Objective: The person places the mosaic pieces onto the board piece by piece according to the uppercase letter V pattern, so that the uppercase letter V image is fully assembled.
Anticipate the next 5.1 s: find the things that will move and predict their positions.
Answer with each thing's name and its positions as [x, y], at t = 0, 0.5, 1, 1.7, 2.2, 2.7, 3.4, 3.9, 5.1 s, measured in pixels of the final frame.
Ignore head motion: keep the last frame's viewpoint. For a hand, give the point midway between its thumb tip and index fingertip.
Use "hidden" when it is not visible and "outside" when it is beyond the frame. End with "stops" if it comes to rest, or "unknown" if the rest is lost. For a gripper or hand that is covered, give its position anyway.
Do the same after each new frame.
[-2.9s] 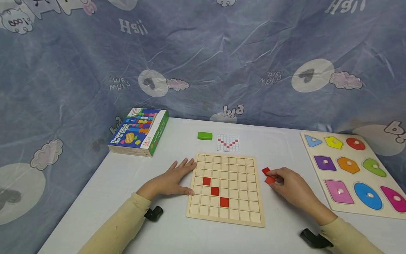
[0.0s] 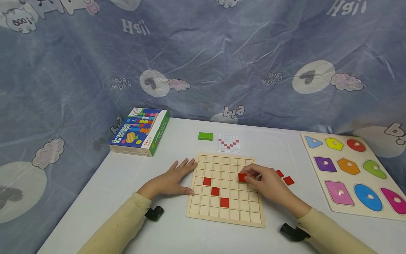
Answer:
red square mosaic tile: [242, 178] [233, 175] [224, 173] [208, 172] [202, 172] stops
right hand: [247, 177] [238, 175] [228, 173] [213, 171] [207, 170] [205, 172] [204, 172] [204, 173] [217, 172]

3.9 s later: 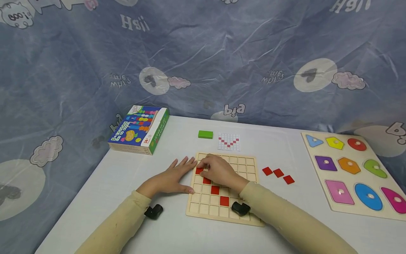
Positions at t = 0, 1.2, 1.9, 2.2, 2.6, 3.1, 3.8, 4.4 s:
right hand: [204, 171] [217, 171] [236, 176] [244, 177] [256, 176] [270, 172] [270, 173] [271, 175]

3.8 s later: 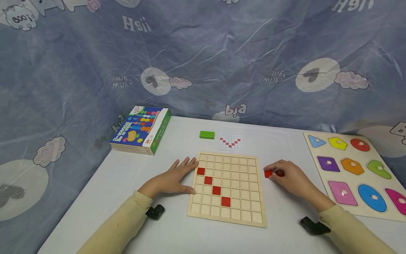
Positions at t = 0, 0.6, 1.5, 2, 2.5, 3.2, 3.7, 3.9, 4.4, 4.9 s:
red square mosaic tile: [268, 173] [270, 174] [268, 176] [263, 177] [257, 182] [244, 191] [239, 193] [237, 193] stops
right hand: [272, 174] [273, 176] [273, 175] [270, 177] [264, 183] [250, 191] [245, 194] [243, 194] [241, 194] [240, 194]

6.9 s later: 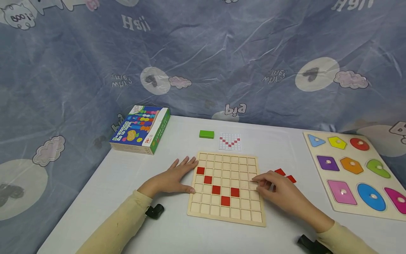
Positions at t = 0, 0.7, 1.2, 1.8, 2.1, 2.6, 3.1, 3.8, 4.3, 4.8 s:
red square mosaic tile: [280, 172] [280, 173] [279, 172] [275, 176] [275, 177] [275, 177] [274, 177] [272, 174] [266, 177] [258, 179]
right hand: [260, 186] [280, 175] [283, 173] [279, 176] [279, 178] [279, 178] [279, 177] [277, 174] [272, 176] [265, 179]

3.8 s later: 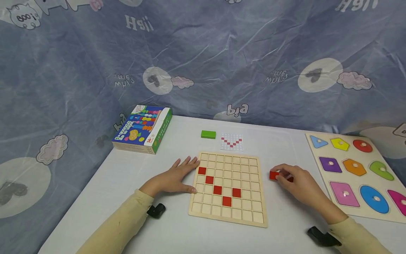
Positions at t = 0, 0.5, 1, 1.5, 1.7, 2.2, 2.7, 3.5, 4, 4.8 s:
red square mosaic tile: [274, 175] [268, 178] [260, 180] [253, 185] [251, 185] [247, 185] stops
right hand: [279, 175] [274, 177] [267, 180] [258, 184] [257, 185] [253, 186] [252, 185] [251, 185] [251, 184] [273, 182]

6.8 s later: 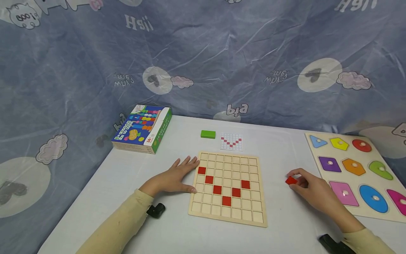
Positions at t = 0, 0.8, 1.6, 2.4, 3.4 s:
red square mosaic tile: [291, 181] [287, 179] [279, 179] [268, 179] [256, 177]
right hand: [294, 182] [293, 179] [286, 177] [275, 177] [262, 176]

